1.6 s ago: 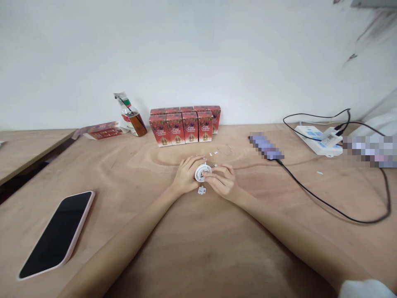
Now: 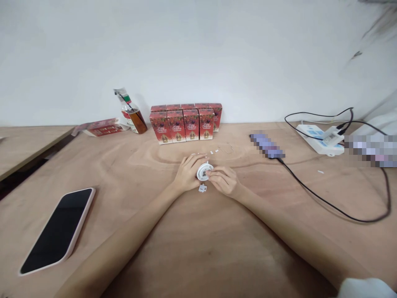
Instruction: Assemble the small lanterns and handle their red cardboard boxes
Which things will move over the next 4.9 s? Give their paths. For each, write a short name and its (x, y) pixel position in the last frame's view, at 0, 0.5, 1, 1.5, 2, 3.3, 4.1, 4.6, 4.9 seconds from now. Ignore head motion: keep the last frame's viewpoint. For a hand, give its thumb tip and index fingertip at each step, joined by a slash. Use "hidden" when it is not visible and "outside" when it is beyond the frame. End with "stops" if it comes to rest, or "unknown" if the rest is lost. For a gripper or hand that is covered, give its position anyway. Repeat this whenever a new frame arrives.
white battery cover: (203, 188) (203, 188) (203, 188) (203, 188) (203, 188) (205, 172) stops
left hand: (206, 174)/(210, 160) (205, 174)/(210, 161) (206, 173)/(210, 161) (208, 174)/(212, 165) (210, 178)/(213, 169) (204, 172)/(205, 164) (206, 173)/(208, 166) stops
right hand: (209, 179)/(206, 181) (209, 177)/(207, 180) (207, 173)/(208, 164) (206, 175)/(209, 171) (204, 178)/(210, 173) (212, 175)/(207, 171) (212, 174)/(211, 174) (212, 175)/(212, 174) (213, 175)/(213, 176)

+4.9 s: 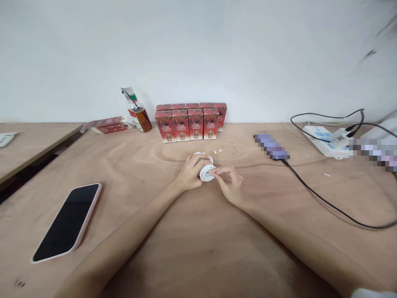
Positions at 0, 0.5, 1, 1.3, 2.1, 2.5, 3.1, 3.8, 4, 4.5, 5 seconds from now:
small white lantern: (207, 171) (207, 172) (206, 171) (207, 172) (207, 173) (206, 172) (205, 163) (205, 165) (206, 164) (198, 160) (199, 159)
left hand: (209, 174)/(212, 166) (209, 173)/(212, 166) (209, 173)/(212, 165) (209, 172)/(212, 165) (210, 173)/(213, 168) (209, 173)/(213, 165) (207, 170)/(197, 145) (205, 168)/(200, 149) (204, 167)/(201, 147) (198, 160)/(193, 147) (200, 163)/(194, 150)
right hand: (216, 174)/(217, 175) (216, 173)/(218, 174) (212, 172)/(213, 166) (212, 172)/(211, 167) (210, 174)/(214, 174) (213, 174)/(212, 170) (216, 180)/(210, 182) (214, 181)/(212, 184) (215, 180)/(212, 183) (221, 163)/(219, 159) (222, 151)/(219, 147)

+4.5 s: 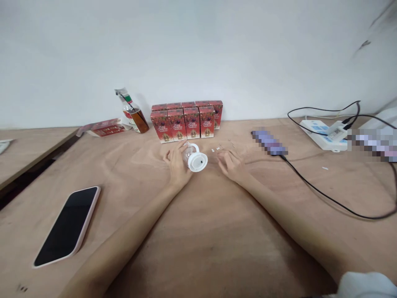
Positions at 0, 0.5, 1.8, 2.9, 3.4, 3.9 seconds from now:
small white pull tab: (218, 148) hidden (212, 155) (205, 160) (204, 160) (202, 162)
left hand: (195, 159)/(189, 146) (197, 162)/(190, 149) (194, 161)/(185, 156) (195, 161)/(191, 160) stops
right hand: (218, 161)/(216, 157) (219, 149)/(216, 145) (213, 154)/(221, 158) (207, 160)/(215, 161) (206, 161)/(212, 162) (204, 163)/(210, 164)

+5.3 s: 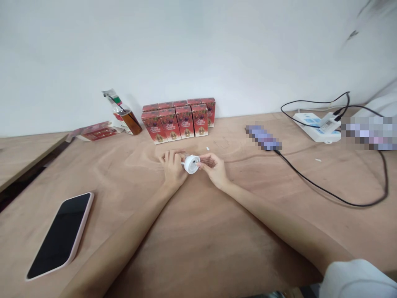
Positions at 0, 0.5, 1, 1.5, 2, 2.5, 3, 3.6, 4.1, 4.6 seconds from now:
small white lantern: (190, 164) (176, 155) (177, 154) (173, 155) (177, 153) (178, 153) (178, 153) (181, 159) (187, 164) (187, 164)
thin wire lantern handle: hidden (221, 145) (215, 145) (191, 169) (192, 168) (196, 163) (197, 163) (199, 159) (199, 163) (199, 163)
left hand: (190, 160)/(183, 162) (172, 146)/(175, 150) (165, 145)/(167, 148) (159, 146)/(168, 149) (168, 149)/(171, 147) (168, 149)/(172, 147) (168, 149)/(172, 147) (172, 150)/(177, 151) (179, 153)/(180, 149) (179, 153)/(179, 150)
right hand: (195, 164)/(198, 160) (225, 148)/(221, 145) (223, 147)/(218, 144) (206, 169)/(197, 171) (205, 170)/(194, 172) (209, 165)/(199, 164) (210, 166)/(199, 165) (207, 161)/(201, 161) (204, 162)/(201, 166) (205, 161)/(200, 165)

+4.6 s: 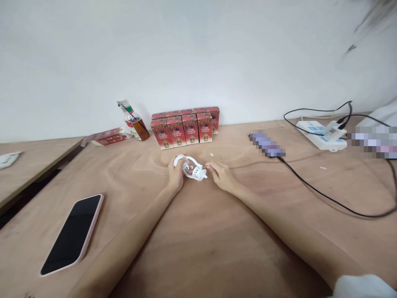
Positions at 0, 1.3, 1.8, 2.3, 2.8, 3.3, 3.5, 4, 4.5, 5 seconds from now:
small white lantern: (192, 169) (202, 160) stops
thin wire lantern handle: (203, 168) (216, 143) hidden hidden hidden hidden hidden hidden hidden hidden
red cardboard lantern box: (107, 137) (107, 137) (107, 137) (107, 137) (107, 137) (100, 138) (101, 124) (168, 170) (171, 174) (184, 179)
left hand: (185, 158)/(185, 155) (204, 170)/(198, 158) (206, 172)/(203, 162) (207, 178)/(204, 161) unknown
right hand: (209, 167)/(204, 170) (218, 139)/(220, 142) (203, 153)/(207, 156) (210, 174)/(212, 175) (214, 185)/(215, 186) (214, 183)/(214, 184) (215, 184)/(213, 185) (197, 205)/(192, 179) (203, 191)/(196, 187) (205, 195)/(202, 179)

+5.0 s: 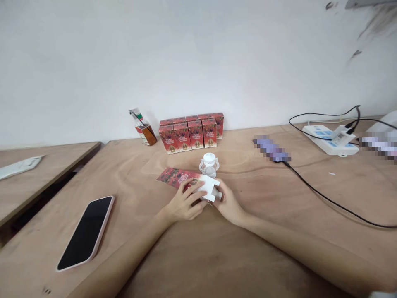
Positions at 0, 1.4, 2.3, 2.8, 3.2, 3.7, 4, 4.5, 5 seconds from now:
red cardboard lantern box: (189, 183) (191, 186) (190, 186) (190, 185) (193, 185) (193, 185) (197, 183) (198, 184) (199, 188)
left hand: (202, 203)/(205, 204) (203, 206)/(202, 189) (200, 201)/(201, 193) (198, 197)/(199, 193) (203, 201)/(200, 195) (204, 202)/(203, 197) (201, 194)/(199, 180) (198, 195)/(199, 184) (199, 200)/(201, 193)
right hand: (209, 199)/(206, 183) (210, 193)/(211, 184) (217, 187)/(209, 192) (208, 200)/(205, 193) (205, 200)/(207, 194) (204, 198)/(209, 193) (206, 194)/(211, 190) (204, 198)/(210, 192) (201, 209)/(204, 188)

